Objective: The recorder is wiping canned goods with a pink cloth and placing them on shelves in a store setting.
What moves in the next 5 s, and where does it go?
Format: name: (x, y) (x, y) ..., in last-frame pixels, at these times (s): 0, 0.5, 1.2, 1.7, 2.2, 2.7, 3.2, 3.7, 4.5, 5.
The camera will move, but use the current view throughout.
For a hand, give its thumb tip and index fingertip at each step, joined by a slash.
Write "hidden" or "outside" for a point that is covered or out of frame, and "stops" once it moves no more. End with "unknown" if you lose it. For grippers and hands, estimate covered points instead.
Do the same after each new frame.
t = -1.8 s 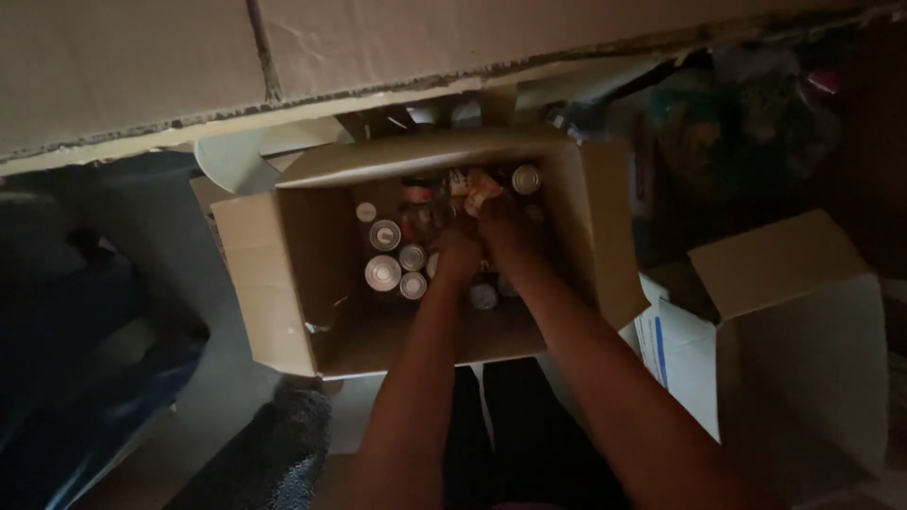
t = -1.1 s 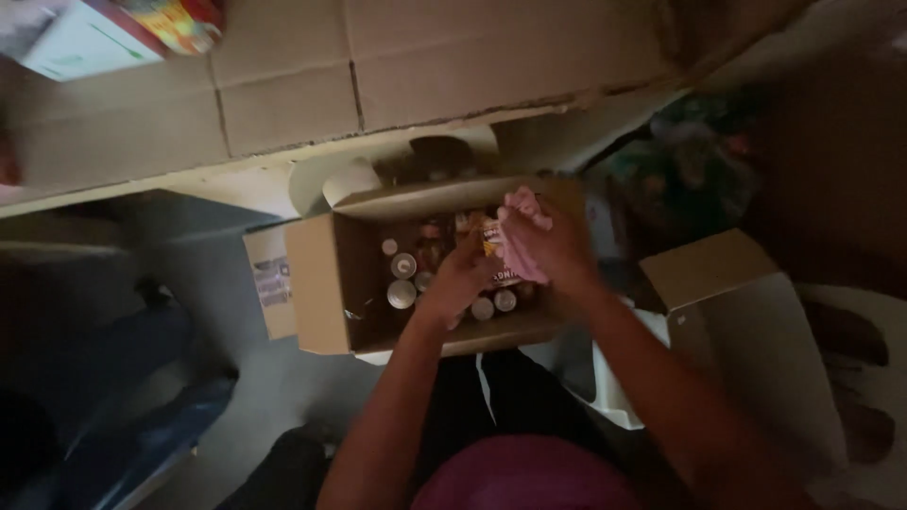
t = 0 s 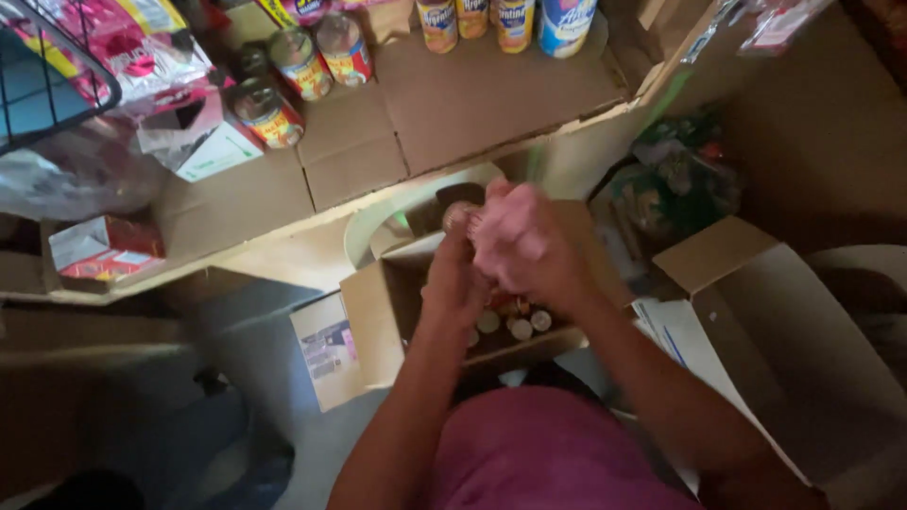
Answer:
pink cloth: (510, 234) (556, 212) (607, 220) (520, 47) outside outside outside outside outside (508, 52)
red Young's Town sardine can: (469, 231) (492, 233) (522, 231) outside outside outside hidden hidden hidden hidden
left hand: (456, 225)/(477, 218) (473, 235)/(481, 228) (523, 248)/(506, 215) (429, 39)/outside outside outside unknown
right hand: (491, 258)/(499, 237) (553, 181)/(547, 174) (573, 198)/(579, 156) (468, 76)/outside outside outside unknown

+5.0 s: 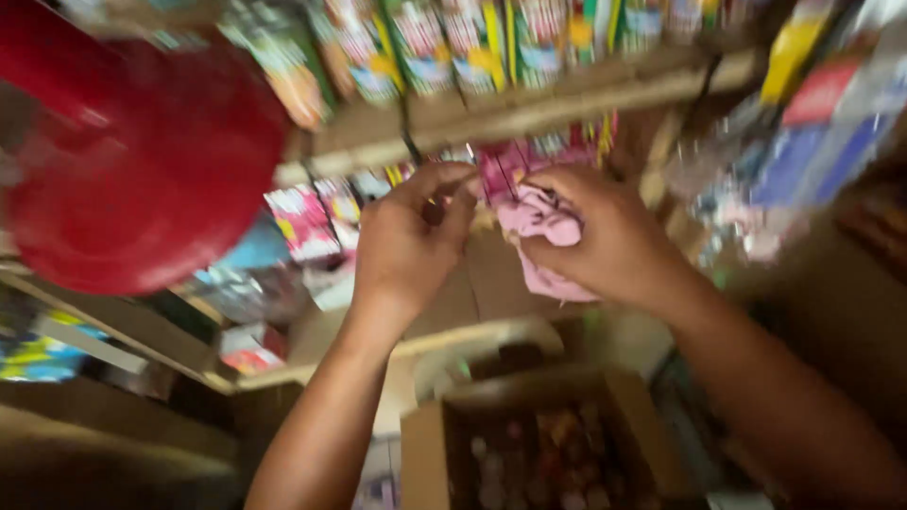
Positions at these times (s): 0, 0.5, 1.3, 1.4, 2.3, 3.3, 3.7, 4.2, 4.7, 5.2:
pink cloth: (541, 234) (598, 363) (587, 450) (585, 455) (599, 337) (638, 355) (612, 358) (646, 192) (500, 53) (468, 54)
red Young's Town sardine can: hidden hidden hidden hidden (592, 392) (608, 381) (580, 343) (586, 163) (453, 26) (422, 26)
left hand: (465, 187)/(462, 168) (540, 368)/(545, 361) (557, 418)/(568, 428) (557, 418)/(569, 431) (570, 353)/(596, 367) (605, 386)/(586, 329) (579, 352)/(570, 318) (580, 188)/(551, 131) (457, 52)/outside (417, 51)/outside
right hand: (526, 246)/(529, 185) (579, 360)/(583, 334) (570, 422)/(568, 415) (569, 426)/(567, 419) (591, 333)/(581, 321) (625, 338)/(614, 325) (601, 367)/(605, 323) (601, 205)/(630, 136) (474, 66)/outside (479, 55)/outside

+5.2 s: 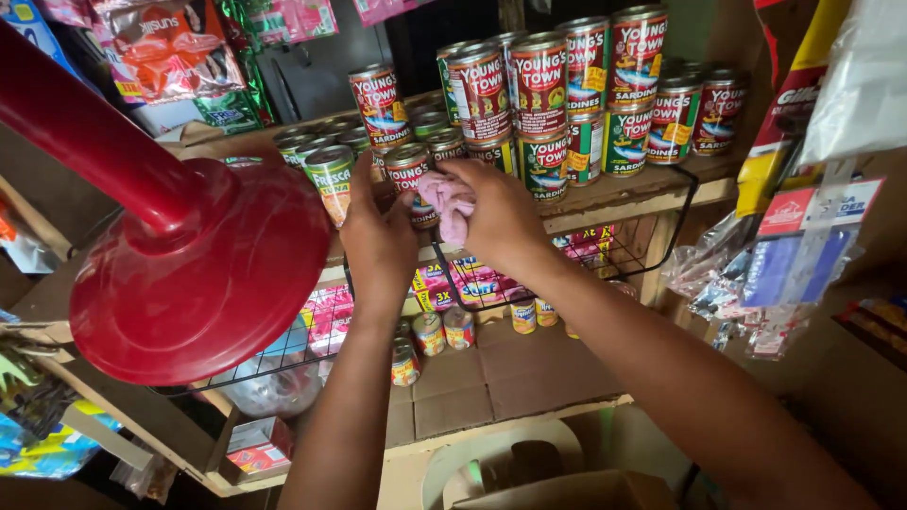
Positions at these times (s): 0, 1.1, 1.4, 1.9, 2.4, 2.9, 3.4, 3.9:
pink cloth: (449, 203) (595, 427) (623, 489) outside outside outside (634, 507) outside
left hand: (407, 200)/(372, 154) (521, 411)/(523, 399) (565, 494)/(559, 481) outside outside outside (566, 505)/(562, 488) (567, 500)/(562, 461)
right hand: (459, 203)/(445, 161) (576, 435)/(577, 400) (608, 488)/(607, 480) (603, 509)/outside outside (606, 483)/(599, 490) (609, 497)/(601, 498) (599, 476)/(573, 477)

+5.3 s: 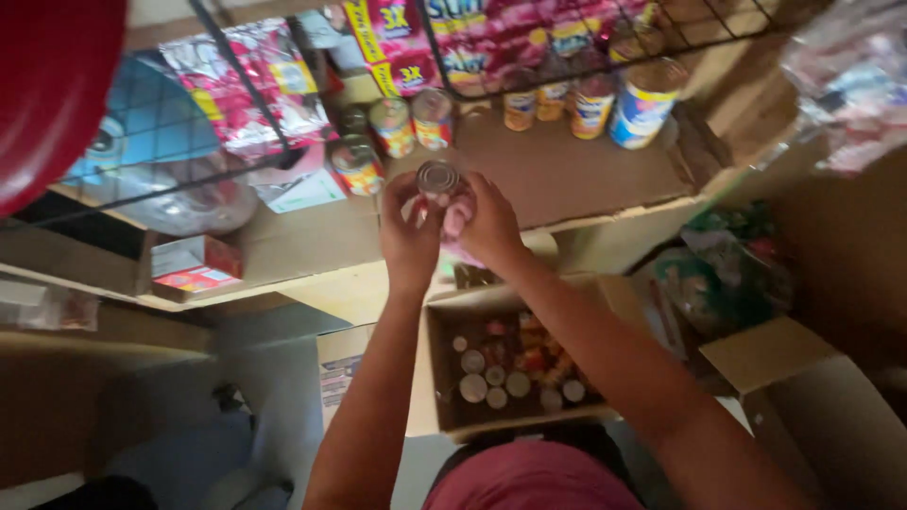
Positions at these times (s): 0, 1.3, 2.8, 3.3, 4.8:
pink cloth: (458, 227) (595, 306) (619, 286) (640, 306) (590, 337)
orange Lucky 7 can: (438, 191) (401, 156) stops
green Young's Town sardine can: hidden hidden (586, 324) (585, 308) (557, 322)
left hand: (442, 202)/(416, 177) (538, 309)/(543, 296) (587, 328)/(577, 302) (593, 328)/(553, 272) (532, 279)/(564, 264)
right hand: (454, 215)/(461, 169) (588, 310)/(591, 309) (636, 257)/(603, 273) (611, 306)/(597, 273) (589, 324)/(572, 336)

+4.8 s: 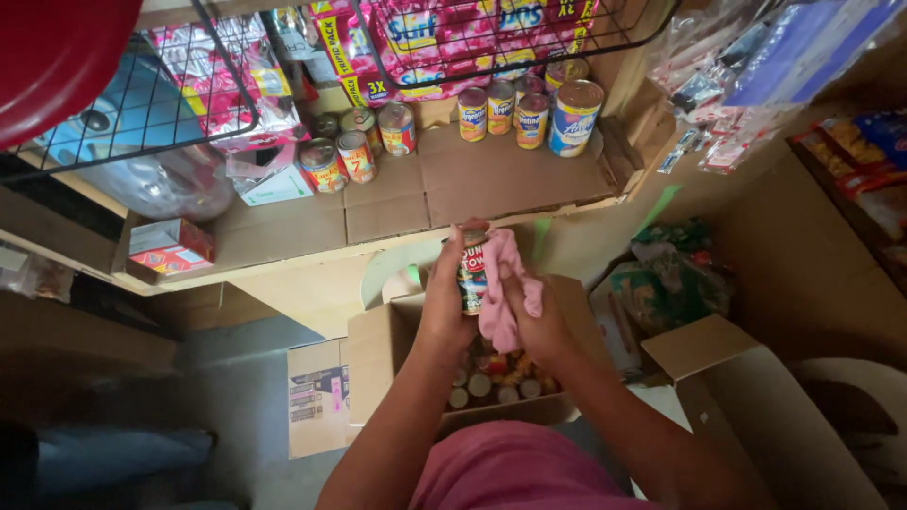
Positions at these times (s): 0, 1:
pink cloth: (506, 288) (561, 181)
green Young's Town sardine can: (475, 271) (506, 140)
left hand: (451, 231)/(482, 224) (500, 168)/(481, 117)
right hand: (503, 274)/(494, 290) (533, 162)/(531, 127)

